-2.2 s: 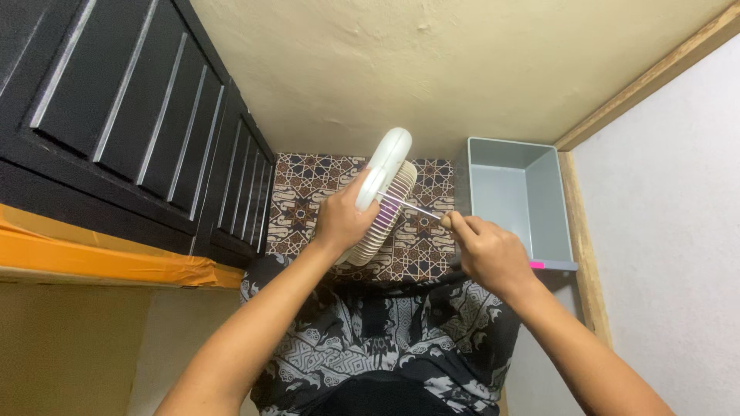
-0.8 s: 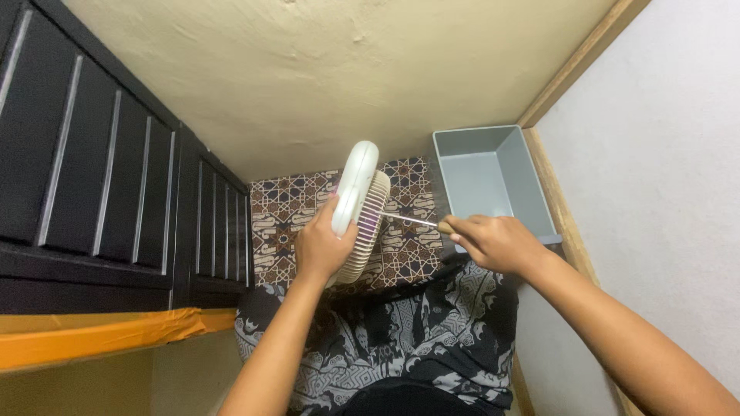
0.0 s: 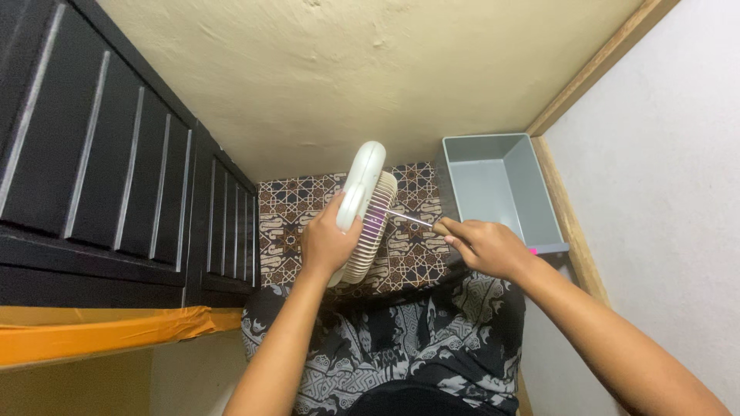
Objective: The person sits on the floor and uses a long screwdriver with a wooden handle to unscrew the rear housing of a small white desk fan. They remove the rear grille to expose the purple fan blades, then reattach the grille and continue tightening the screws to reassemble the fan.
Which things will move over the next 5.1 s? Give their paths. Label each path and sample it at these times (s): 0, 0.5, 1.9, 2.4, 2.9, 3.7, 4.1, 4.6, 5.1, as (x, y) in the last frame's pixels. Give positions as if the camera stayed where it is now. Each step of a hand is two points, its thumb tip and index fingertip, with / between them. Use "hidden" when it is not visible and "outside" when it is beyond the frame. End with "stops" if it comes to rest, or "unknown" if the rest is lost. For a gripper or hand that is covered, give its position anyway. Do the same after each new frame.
small white desk fan: (364, 214) (356, 218) (361, 233) (364, 230) (358, 230) (364, 229) (376, 221) (377, 210) (369, 216)
wooden-handled screwdriver: (434, 226) (428, 226) (420, 230) (421, 224) (415, 225) (449, 232) (430, 242) (430, 230) (405, 237)
left hand: (357, 218)/(342, 192) (346, 220)/(334, 195) (350, 229)/(339, 202) (357, 227)/(341, 199) (350, 227)/(337, 199) (355, 232)/(338, 204) (370, 235)/(357, 213) (370, 230)/(356, 209) (365, 236)/(354, 212)
right hand: (447, 239)/(439, 224) (437, 246)/(430, 226) (438, 258)/(428, 243) (437, 250)/(429, 231) (427, 251)/(422, 229) (447, 256)/(452, 235) (419, 251)/(430, 227) (420, 242)/(432, 214) (399, 217)/(385, 218)

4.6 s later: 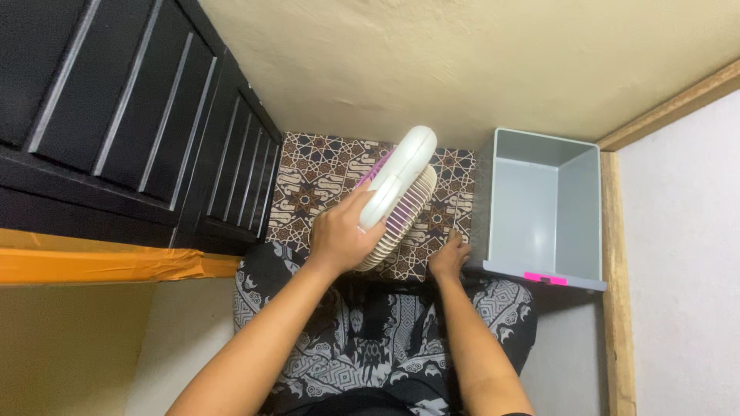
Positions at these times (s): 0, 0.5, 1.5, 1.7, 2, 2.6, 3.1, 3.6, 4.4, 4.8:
small white desk fan: (395, 199) (390, 200) (309, 189) (311, 185) (306, 187) (304, 196) stops
wooden-handled screwdriver: (453, 228) (423, 229) stops
left hand: (381, 220)/(372, 192) (372, 227)/(368, 195) (281, 200)/(269, 172) (282, 188)/(266, 159) (283, 199)/(261, 162) (378, 257)/(357, 211) (377, 245)/(359, 201) (368, 245)/(354, 203) (357, 247)/(345, 202) (354, 228)/(344, 185)
right hand: (437, 242)/(460, 215) (420, 212)/(405, 206) (330, 188)/(294, 183) (328, 182)/(298, 185) (343, 190)/(351, 184) (456, 245)/(468, 202) (476, 257)/(480, 209) (454, 254)/(458, 209) (441, 251)/(446, 211) (437, 226)/(443, 191)

